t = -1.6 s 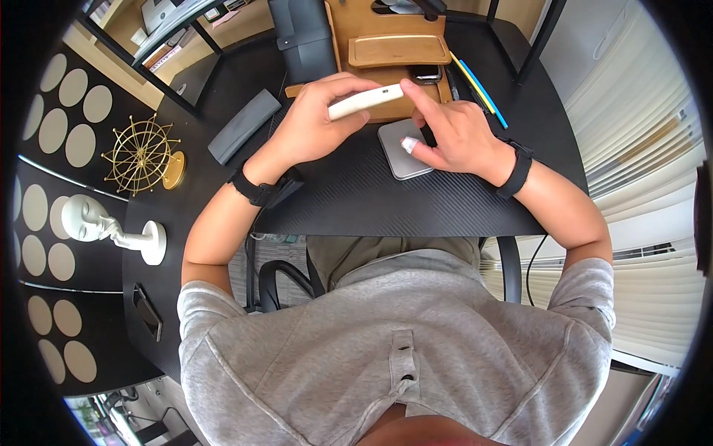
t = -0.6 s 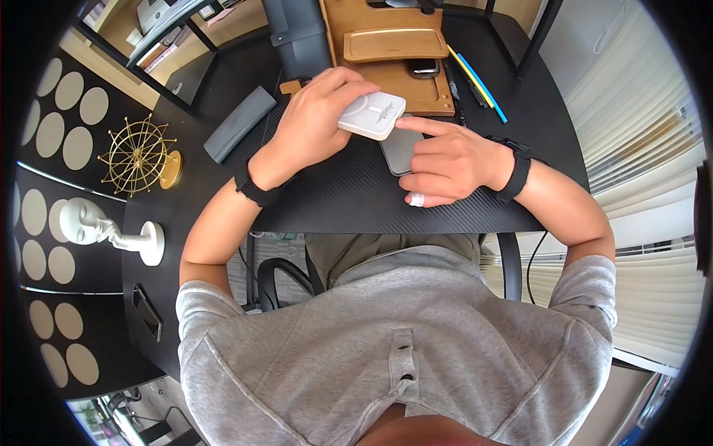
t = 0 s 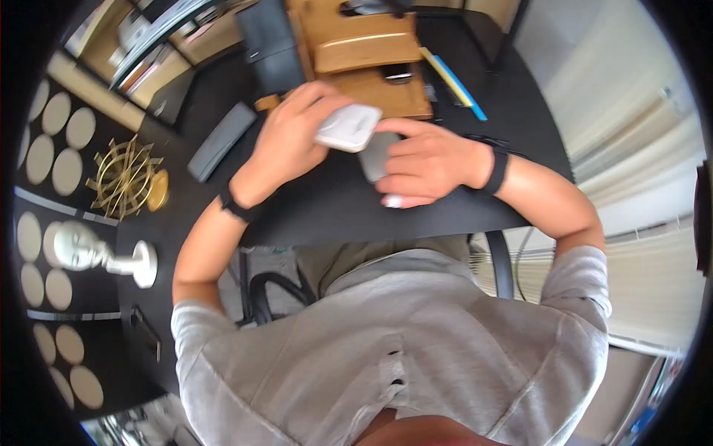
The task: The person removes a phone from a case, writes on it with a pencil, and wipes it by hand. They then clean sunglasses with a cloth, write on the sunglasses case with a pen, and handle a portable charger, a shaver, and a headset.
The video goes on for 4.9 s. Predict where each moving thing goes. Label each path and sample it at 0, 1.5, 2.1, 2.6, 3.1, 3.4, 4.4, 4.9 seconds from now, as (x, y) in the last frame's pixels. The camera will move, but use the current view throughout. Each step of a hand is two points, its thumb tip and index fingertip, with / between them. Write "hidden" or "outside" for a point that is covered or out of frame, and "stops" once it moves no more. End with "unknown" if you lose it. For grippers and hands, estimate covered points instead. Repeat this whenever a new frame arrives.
white power bank: (348, 127) (338, 159) (340, 153) (339, 149) (337, 147) (338, 156) (346, 165) (354, 157)
gray power bank: (380, 156) (386, 148) (382, 144) (387, 146) (389, 148) (391, 151) (353, 155) (356, 150)
left hand: (321, 131)/(348, 102) (332, 190)/(336, 140) (334, 179)/(346, 133) (333, 159)/(356, 124) (338, 161)/(333, 127) (331, 169)/(346, 135) (353, 170)/(364, 152) (355, 166)/(368, 144)
right hand: (388, 200)/(386, 185) (397, 164)/(383, 142) (396, 158)/(370, 135) (387, 168)/(376, 130) (388, 169)/(382, 134) (391, 171)/(380, 136) (365, 184)/(352, 152) (364, 179)/(348, 145)

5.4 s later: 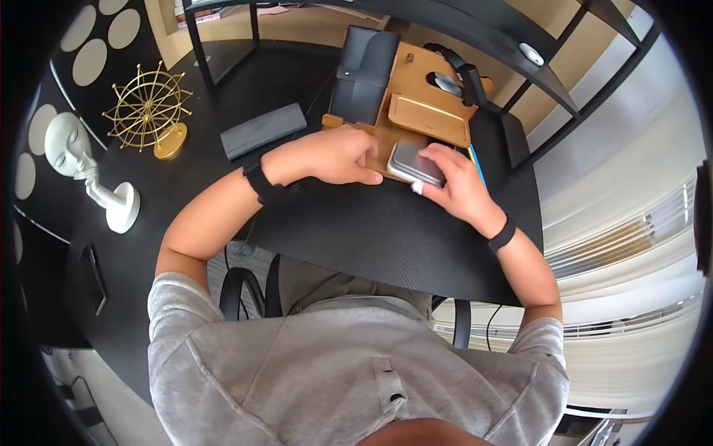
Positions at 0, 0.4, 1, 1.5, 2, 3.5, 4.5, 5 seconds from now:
white power bank: (413, 172) (400, 153) (400, 139) (406, 142) stops
gray power bank: (417, 161) (403, 141) (402, 130) (409, 134) stops
black electric shaver: hidden hidden hidden (443, 147) (439, 148) (394, 190) (373, 195) (377, 188)
left hand: (374, 184)/(367, 163) (353, 211)/(344, 189) (352, 211)/(341, 186) (353, 209)/(342, 183) (350, 208)/(340, 181) (386, 203)/(372, 190) (369, 209)/(366, 195) (373, 204)/(371, 188)
right hand: (422, 187)/(423, 155) (414, 165)/(416, 149) (414, 146)/(419, 138) (463, 150)/(464, 148) (456, 175)/(460, 167) (394, 209)/(405, 176) (391, 190)/(391, 178) (392, 192)/(396, 175)

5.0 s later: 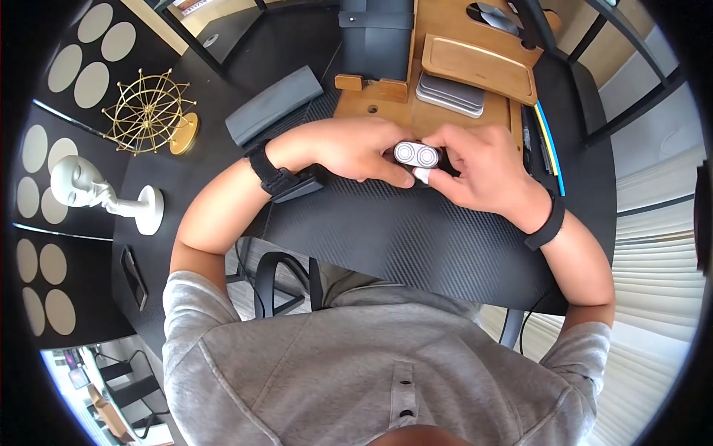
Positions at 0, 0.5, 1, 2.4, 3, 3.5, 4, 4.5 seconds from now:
left hand: (406, 189)/(405, 164) (407, 190)/(390, 168) (401, 193)/(386, 172) (401, 190)/(390, 167) (402, 190)/(403, 166) (402, 190)/(404, 167) (402, 187)/(406, 162) (417, 181)/(426, 146)
right hand: (428, 174)/(434, 151) (433, 140)/(443, 132) (428, 133)/(437, 154) (427, 142)/(431, 154) (427, 155)/(429, 152) (429, 163)/(428, 153) (429, 175)/(434, 157) (434, 168)/(435, 141)

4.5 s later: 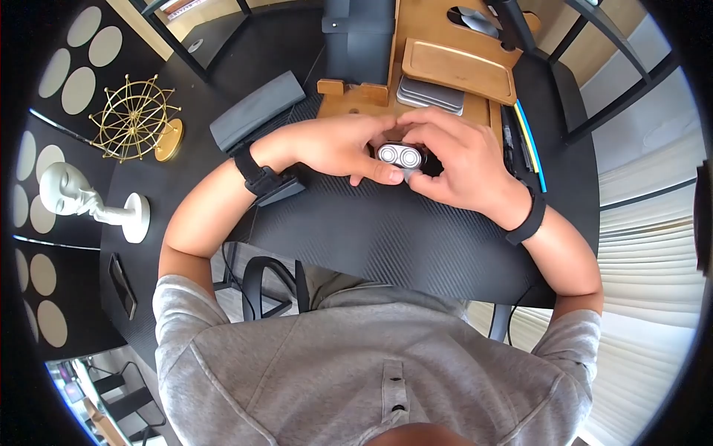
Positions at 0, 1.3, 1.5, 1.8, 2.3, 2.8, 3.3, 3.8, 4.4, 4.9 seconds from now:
black electric shaver: (401, 158) (403, 167) (402, 168) (397, 173) (396, 176) (396, 176) (396, 178) (393, 175) stops
left hand: (397, 182)/(406, 148) (394, 182)/(399, 160) (394, 183)/(398, 160) (387, 198)/(390, 161) (383, 204)/(391, 159) (383, 204)/(391, 159) (384, 206)/(397, 156) (397, 205)/(394, 160) (398, 205)/(392, 161) (394, 209)/(401, 156)
right hand: (414, 169)/(414, 143) (415, 177)/(416, 155) (412, 178)/(416, 155) (409, 185)/(408, 161) (409, 190)/(403, 166) (411, 192)/(403, 165) (410, 193)/(402, 165) (410, 193)/(400, 165) (409, 194)/(402, 167) (408, 183)/(409, 157)

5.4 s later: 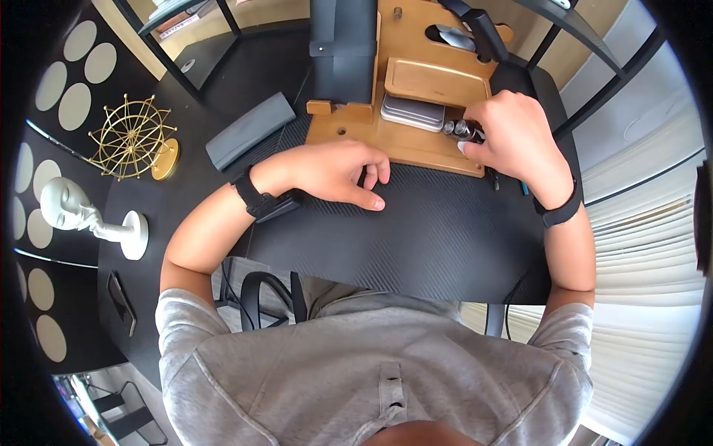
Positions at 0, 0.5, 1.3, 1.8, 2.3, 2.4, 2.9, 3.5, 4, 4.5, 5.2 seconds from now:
small wooden tray: (438, 84) (438, 84) (438, 84) (435, 84) (431, 99) (433, 89) (402, 81) (400, 93) (407, 184) (428, 90) (435, 83)
left hand: (377, 209)/(379, 182) (377, 207)/(377, 183) (378, 205)/(378, 183) (380, 203)/(378, 183) (381, 198)/(378, 182) (386, 189)/(381, 180) (363, 96)/(372, 85) (332, 90)/(360, 74) (372, 122)/(391, 98) (369, 123)/(363, 117) (377, 154)/(396, 110)
right hand: (471, 142)/(479, 126) (483, 147)/(479, 129) (480, 127)/(480, 128) (469, 109)/(470, 98) (468, 117)/(476, 109) (477, 113)/(487, 104) (450, 111)/(467, 91) (448, 104)/(444, 64) (427, 165)/(409, 150) (465, 95)/(454, 83) (457, 97)/(447, 85)

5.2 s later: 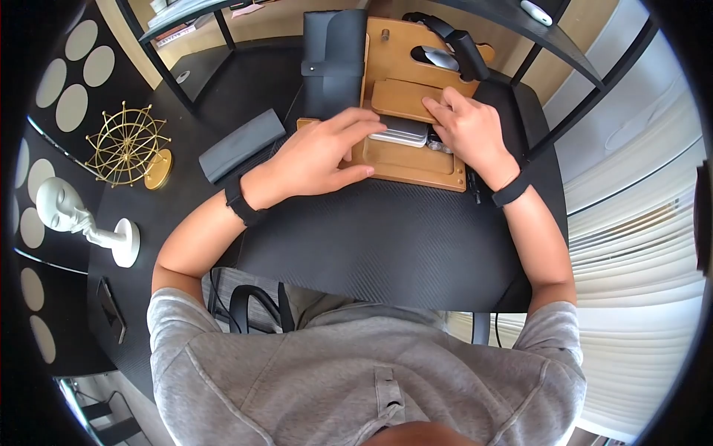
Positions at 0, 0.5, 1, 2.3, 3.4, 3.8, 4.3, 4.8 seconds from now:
small wooden tray: (420, 103) (419, 102) (421, 102) (423, 105) (414, 113) (408, 112) (422, 117) (427, 131)
left hand: (363, 172)/(382, 129) (361, 184)/(372, 153) (355, 190)/(359, 164) (354, 189)/(365, 158) (355, 186)/(361, 164) stops
right hand: (441, 116)/(431, 104) (441, 114)/(427, 100) (440, 112)/(428, 98) (398, 180)/(417, 177) (434, 128)/(421, 112) (438, 140)/(424, 124) (475, 142)/(443, 120) (466, 128)/(448, 117)

